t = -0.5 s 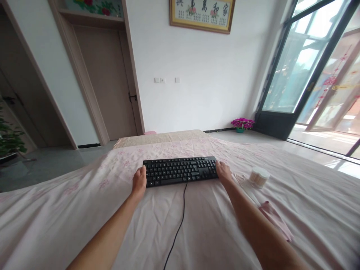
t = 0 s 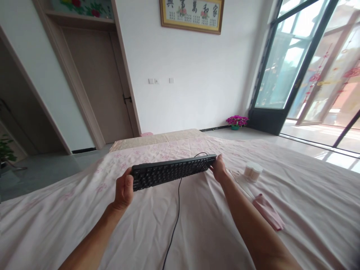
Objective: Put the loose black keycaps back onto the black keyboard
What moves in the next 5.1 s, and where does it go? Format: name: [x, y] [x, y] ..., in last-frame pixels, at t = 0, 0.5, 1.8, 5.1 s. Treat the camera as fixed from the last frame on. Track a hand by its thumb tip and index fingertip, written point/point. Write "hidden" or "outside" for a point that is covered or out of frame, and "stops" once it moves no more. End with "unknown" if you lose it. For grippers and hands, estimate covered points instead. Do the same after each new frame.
black wired keyboard: [177, 170] [179, 177] [177, 184] hidden
left hand: [131, 174]/[139, 168] [139, 191]/[151, 177] [145, 206]/[159, 185] unknown

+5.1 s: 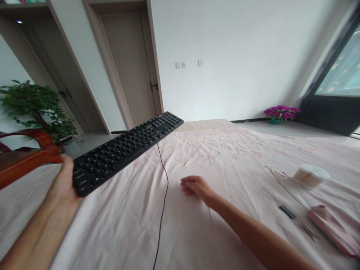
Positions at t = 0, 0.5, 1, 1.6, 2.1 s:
black wired keyboard: hidden [170, 161] [181, 166] [185, 171] [183, 173]
right hand: [183, 180]/[181, 181] [218, 146]/[206, 150] [224, 144]/[221, 143] [209, 157]/[207, 140] [190, 192]/[187, 156]

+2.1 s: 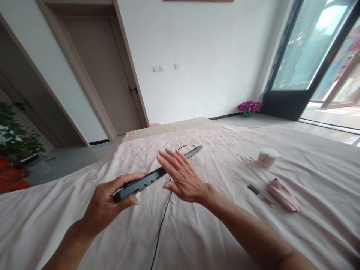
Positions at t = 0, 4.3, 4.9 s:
black wired keyboard: [160, 173] [161, 182] [161, 184]
left hand: [139, 195]/[140, 177] [116, 174]/[125, 177] [116, 180]/[117, 174]
right hand: [164, 188]/[160, 155] [204, 162]/[203, 159] [207, 161]/[205, 159]

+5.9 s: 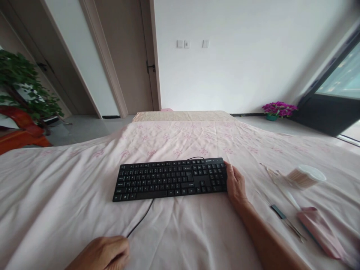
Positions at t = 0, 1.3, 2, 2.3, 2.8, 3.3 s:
black wired keyboard: [172, 178] [169, 176] [163, 181] [160, 183] [153, 188] [156, 187]
left hand: [129, 253]/[121, 268] [102, 161]/[114, 167] [95, 167]/[104, 175] [85, 166]/[102, 176] [74, 167]/[98, 179] [75, 168]/[100, 179]
right hand: [230, 166]/[223, 161] [238, 163]/[220, 168] [218, 175]/[213, 172] [183, 193]/[178, 161] [166, 191]/[158, 175] [177, 174]/[169, 164]

